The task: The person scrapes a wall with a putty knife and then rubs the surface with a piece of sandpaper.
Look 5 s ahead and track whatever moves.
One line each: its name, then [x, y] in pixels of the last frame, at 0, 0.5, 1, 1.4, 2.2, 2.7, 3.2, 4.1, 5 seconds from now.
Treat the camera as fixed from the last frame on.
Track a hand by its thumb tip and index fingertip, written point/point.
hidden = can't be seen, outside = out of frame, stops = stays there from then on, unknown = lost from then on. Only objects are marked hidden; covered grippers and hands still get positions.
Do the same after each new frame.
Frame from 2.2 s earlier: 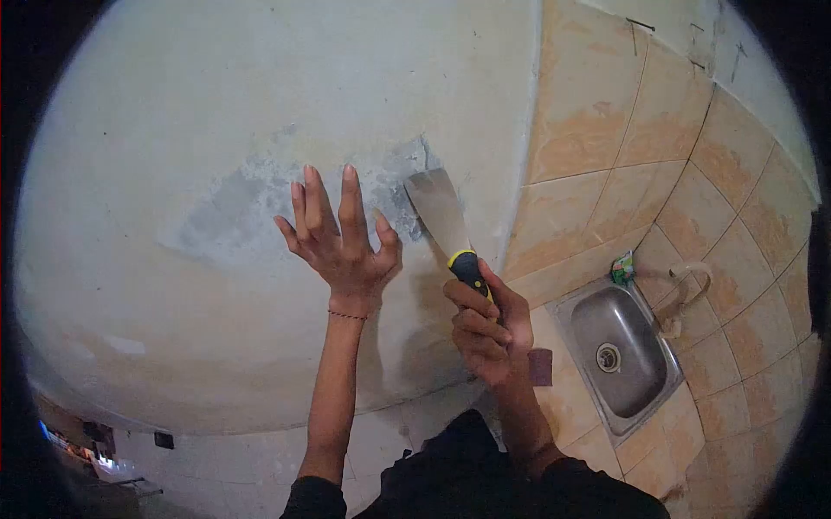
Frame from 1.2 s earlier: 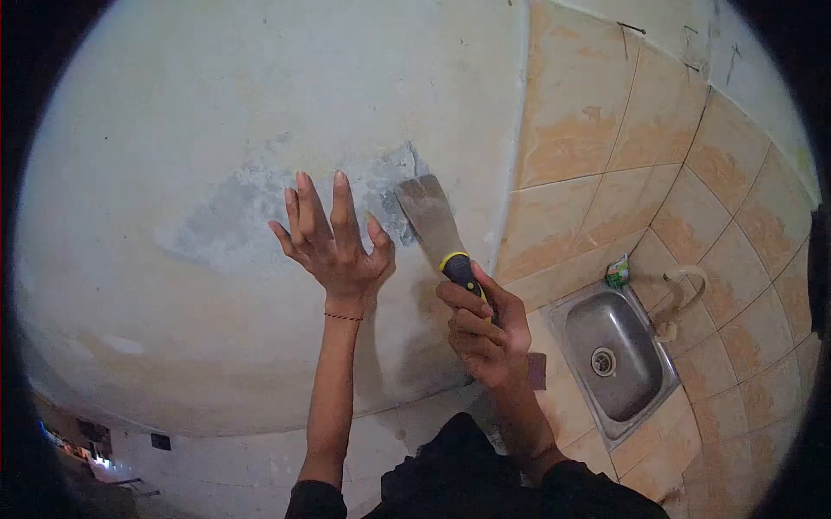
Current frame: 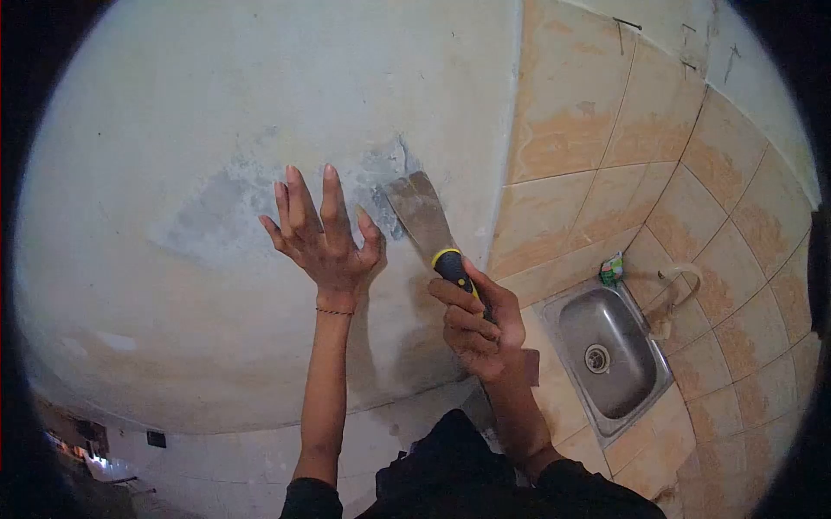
putty knife with black and yellow handle: [440, 244] [437, 246] [437, 241] [439, 236] [461, 272] [443, 254] [435, 249] [440, 249] [444, 240]
right hand: [472, 260]/[465, 277] [470, 261]/[461, 276] [469, 258]/[461, 281] [473, 251]/[467, 275] [463, 307]/[462, 267] [479, 267]/[448, 256] [466, 263]/[442, 261] [467, 265]/[451, 268] [468, 257]/[459, 268]

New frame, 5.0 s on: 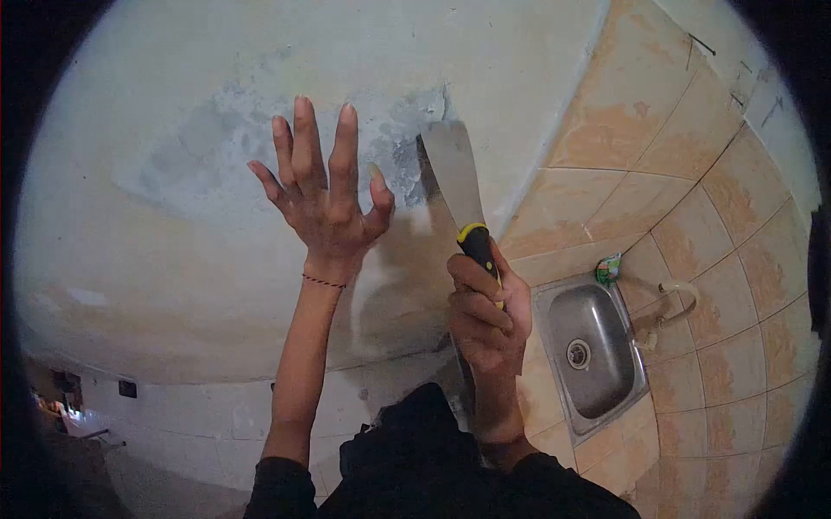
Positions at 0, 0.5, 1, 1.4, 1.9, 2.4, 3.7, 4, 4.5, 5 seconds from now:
putty knife with black and yellow handle: [470, 218] [468, 222] [469, 223] [468, 223] [473, 221] [493, 259] [461, 236] [452, 228] [456, 226] [462, 225]
right hand: [492, 242]/[487, 255] [493, 245]/[488, 261] [497, 244]/[490, 259] [493, 245]/[486, 262] [495, 244]/[496, 257] [525, 280]/[490, 265] [487, 253]/[446, 246] [471, 250]/[435, 266] [478, 242]/[439, 271] [486, 241]/[445, 272]

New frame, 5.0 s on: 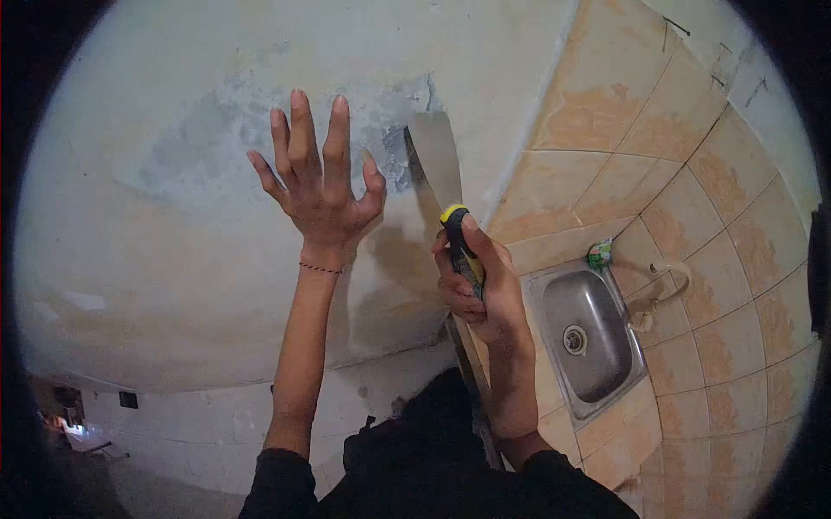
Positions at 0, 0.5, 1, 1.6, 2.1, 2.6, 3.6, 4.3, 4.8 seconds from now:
right hand: [475, 216]/[438, 249] [484, 215]/[447, 245] [482, 214]/[442, 239] [480, 220]/[438, 242] [480, 218]/[438, 238] [470, 229]/[446, 193] [493, 233]/[459, 189] [491, 228]/[461, 198] [493, 229]/[457, 190]

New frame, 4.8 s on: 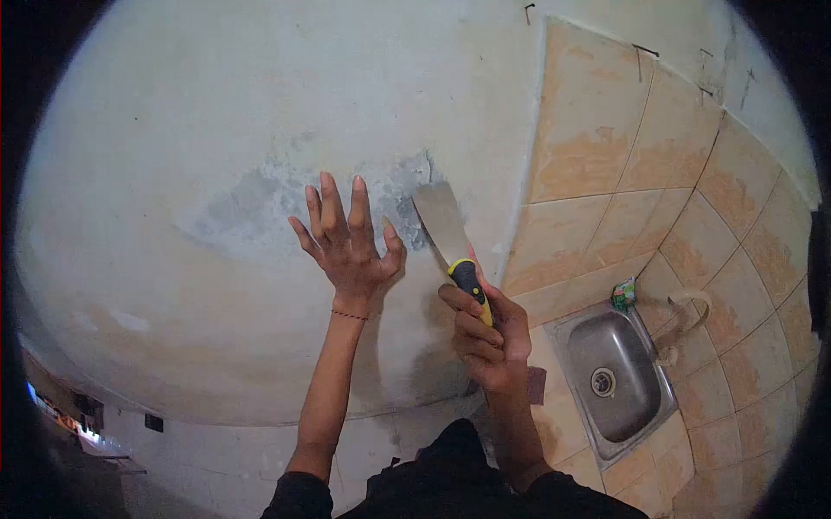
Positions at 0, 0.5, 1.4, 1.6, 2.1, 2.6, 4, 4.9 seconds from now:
putty knife with black and yellow handle: [460, 257] [458, 258] [467, 252] [466, 253] [463, 258] [464, 256] [501, 244] [485, 246]
right hand: [490, 278]/[460, 246] [488, 278]/[457, 247] [499, 276]/[488, 284] [498, 276]/[486, 280] [495, 279]/[472, 266] [497, 276]/[466, 241] [497, 281]/[487, 239] [479, 278]/[473, 239]

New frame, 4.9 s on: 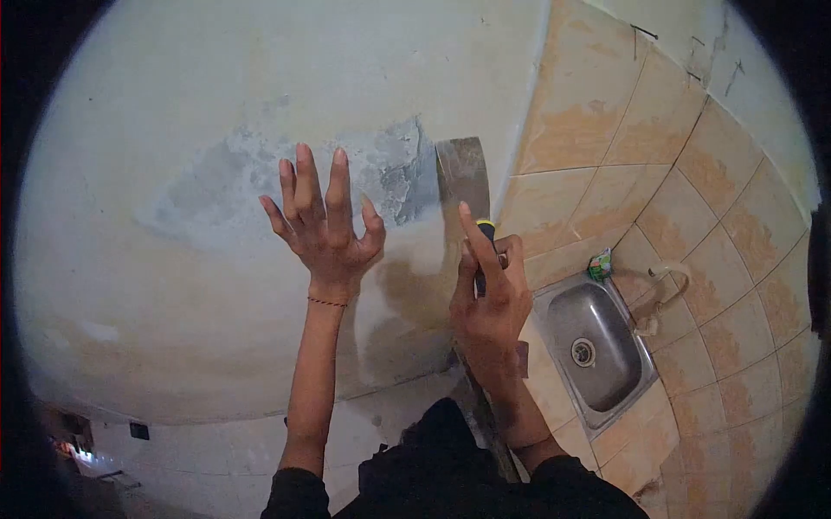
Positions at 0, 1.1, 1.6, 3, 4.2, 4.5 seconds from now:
putty knife with black and yellow handle: [479, 219] [465, 250] [441, 237] [454, 233] [449, 231] [443, 233]
right hand: [473, 254]/[468, 212] [475, 277]/[476, 230] [484, 254]/[449, 212] [479, 254]/[452, 219] [480, 251]/[450, 217] [477, 256]/[448, 224]

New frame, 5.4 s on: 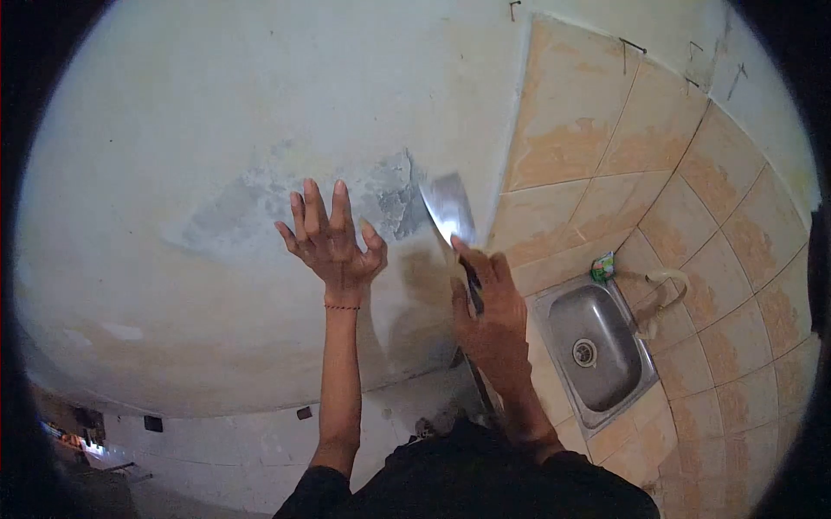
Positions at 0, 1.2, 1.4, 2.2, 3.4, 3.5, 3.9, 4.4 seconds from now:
putty knife with black and yellow handle: [464, 245] [431, 252] [428, 254] [436, 254] stops
right hand: [464, 281]/[462, 241] [450, 267]/[442, 284] [448, 272]/[440, 289] [455, 269]/[452, 289] [460, 266]/[460, 281] stops

